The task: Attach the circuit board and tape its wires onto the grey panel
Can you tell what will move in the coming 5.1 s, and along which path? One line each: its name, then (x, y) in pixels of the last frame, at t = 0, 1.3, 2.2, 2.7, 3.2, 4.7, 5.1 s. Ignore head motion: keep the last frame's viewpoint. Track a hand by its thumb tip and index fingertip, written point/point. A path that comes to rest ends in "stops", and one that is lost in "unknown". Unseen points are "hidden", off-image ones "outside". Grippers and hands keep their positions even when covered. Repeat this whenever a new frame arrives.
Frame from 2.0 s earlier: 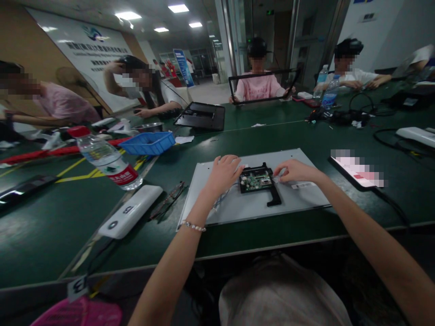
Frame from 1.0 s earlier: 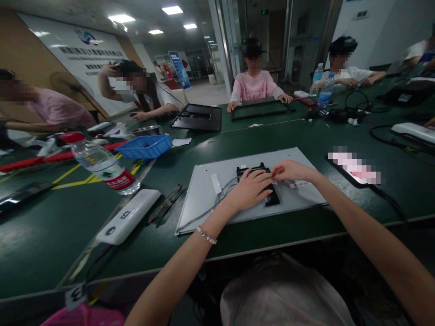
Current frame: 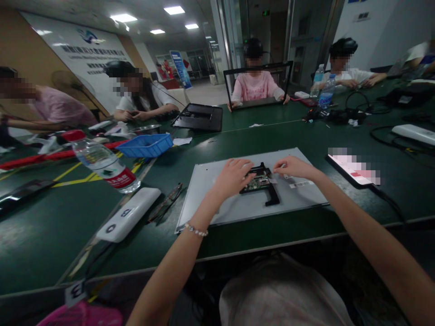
left hand: (254, 175)/(255, 167) (222, 181)/(223, 182) (227, 190)/(225, 188) (226, 186)/(225, 186) (226, 186)/(225, 187) (225, 185)/(222, 187) (217, 183)/(215, 185)
right hand: (275, 172)/(274, 175) (264, 173)/(261, 175) (231, 230)/(231, 207) (221, 236)/(218, 207) (224, 228)/(216, 209) (234, 229)/(226, 212) (234, 226)/(226, 211)

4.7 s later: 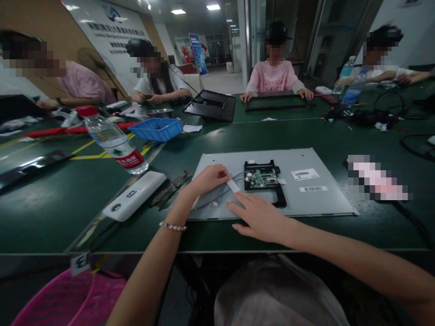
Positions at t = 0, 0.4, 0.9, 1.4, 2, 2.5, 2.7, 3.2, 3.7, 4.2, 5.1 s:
long white tape strip: (232, 186) (230, 184) (229, 183) (229, 182) (217, 178) (218, 179) (217, 179) (216, 181) (215, 182) (219, 176) (219, 176)
small white tape piece: (281, 181) (281, 181) (281, 181) (281, 181) (282, 180) (287, 180) (294, 173) stops
small white tape piece: (251, 161) (251, 161) (251, 161) (251, 161) (251, 161) (251, 161) (251, 161) (251, 161) (258, 157) (280, 158) (277, 162)
left hand: (230, 178)/(227, 179) (223, 175)/(220, 177) (220, 165)/(221, 168) (222, 170)/(226, 170) (216, 168)/(222, 167) (219, 168)/(223, 166) (219, 169)/(224, 167) (220, 170)/(224, 168) (220, 171)/(224, 169) (222, 170)/(226, 165) (251, 190)/(251, 156)
right hand: (235, 226)/(229, 207) (236, 223)/(228, 206) (236, 219)/(228, 208) (237, 217)/(230, 210) (285, 176)/(281, 174) (289, 178)/(285, 177) (295, 169)/(293, 167) (255, 164)/(252, 160) (260, 155)/(257, 157) (289, 160)/(282, 160) (281, 163)/(277, 160)

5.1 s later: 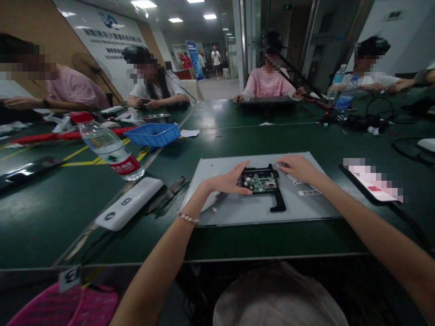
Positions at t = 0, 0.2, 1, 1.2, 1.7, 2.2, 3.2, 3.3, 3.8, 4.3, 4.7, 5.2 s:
small white tape piece: (294, 179) (294, 179) (294, 179) (294, 179) (294, 179) (294, 179) (280, 179) (280, 182) (280, 182) (276, 175) (277, 174) (280, 186)
small white tape piece: (276, 166) (275, 164) (263, 168) stops
left hand: (250, 195)/(249, 161) (249, 194)/(248, 161) (249, 194)/(248, 162) (248, 194)/(248, 161) (249, 194)/(248, 161) (250, 193)/(249, 158) (271, 184)/(277, 176) (273, 186)/(279, 178) (275, 191)/(280, 185) (274, 192)/(279, 185) (271, 186)/(278, 179) (229, 165)/(232, 164)
right hand: (279, 167)/(276, 164) (281, 165)/(277, 165) (267, 169)/(263, 172) (267, 167)/(262, 169) (264, 167)/(261, 169) (279, 163)/(274, 163) (285, 178)/(281, 176) (284, 179)/(281, 178) (284, 182)/(282, 181) (281, 186)/(278, 186) (283, 177)/(279, 179) (279, 184)/(277, 188)

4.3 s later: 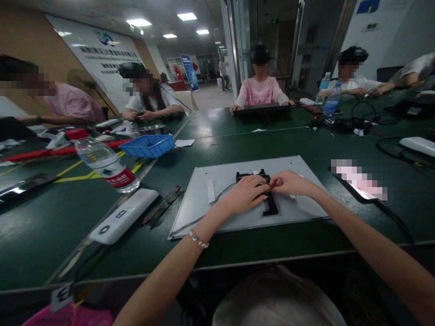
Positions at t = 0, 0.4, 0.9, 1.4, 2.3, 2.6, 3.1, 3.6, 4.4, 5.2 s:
long white tape strip: (211, 190) (211, 190) (211, 190) (209, 192) (221, 195) (224, 200) (219, 199) (219, 201) (220, 200) (222, 202)
small white tape piece: (268, 181) (269, 180) (272, 192) (271, 190) hidden hidden (272, 192) stops
left hand: (266, 197)/(271, 190) (263, 192)/(269, 184) (222, 174)/(226, 172) (210, 185)/(212, 182) (217, 183)/(216, 180) (227, 201)/(223, 192) (225, 209)/(225, 194) (221, 196)/(225, 192) (224, 199)/(225, 193) (222, 192)/(223, 192)
right hand: (274, 191)/(271, 191) (274, 182)/(272, 185) (271, 189)/(270, 193) (270, 186)/(269, 191) (267, 181)/(262, 182) (265, 186)/(258, 186) (231, 210)/(227, 209) (227, 230)/(226, 216) (226, 222)/(227, 214) (226, 236)/(229, 220)

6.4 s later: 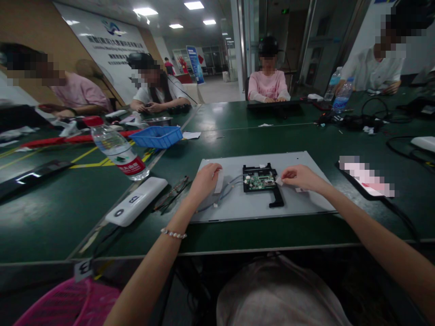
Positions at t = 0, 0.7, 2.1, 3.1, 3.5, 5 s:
small white tape piece: (279, 181) hidden (291, 177) hidden hidden hidden
small white tape piece: (262, 166) (263, 165) (277, 162) (277, 164) (280, 163) hidden
left hand: (217, 173)/(223, 171) (224, 176)/(227, 171) (219, 168)/(221, 165) (227, 178)/(231, 164) (253, 171)/(255, 162) (261, 178)/(256, 166)
right hand: (284, 181)/(283, 182) (270, 168)/(266, 164) (281, 163)/(275, 159) (282, 166)/(276, 164) (284, 165)/(278, 163) (268, 161)/(265, 162)

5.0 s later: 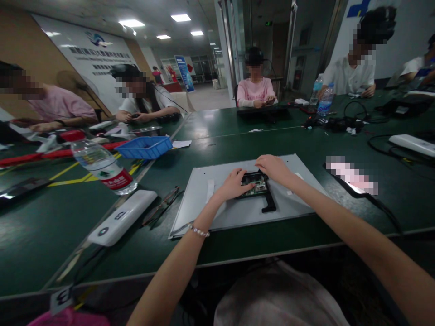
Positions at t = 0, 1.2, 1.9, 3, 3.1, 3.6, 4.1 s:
small white tape piece: hidden hidden (282, 179) (271, 187) stops
left hand: (254, 185)/(248, 173) (254, 185)/(248, 172) (255, 185)/(248, 170) (266, 191)/(273, 188) stops
right hand: (259, 167)/(256, 168) (258, 172)/(254, 173) (286, 178)/(280, 176) (273, 186)/(272, 185) (272, 186)/(271, 185) (273, 187)/(270, 187) (271, 182)/(269, 185)

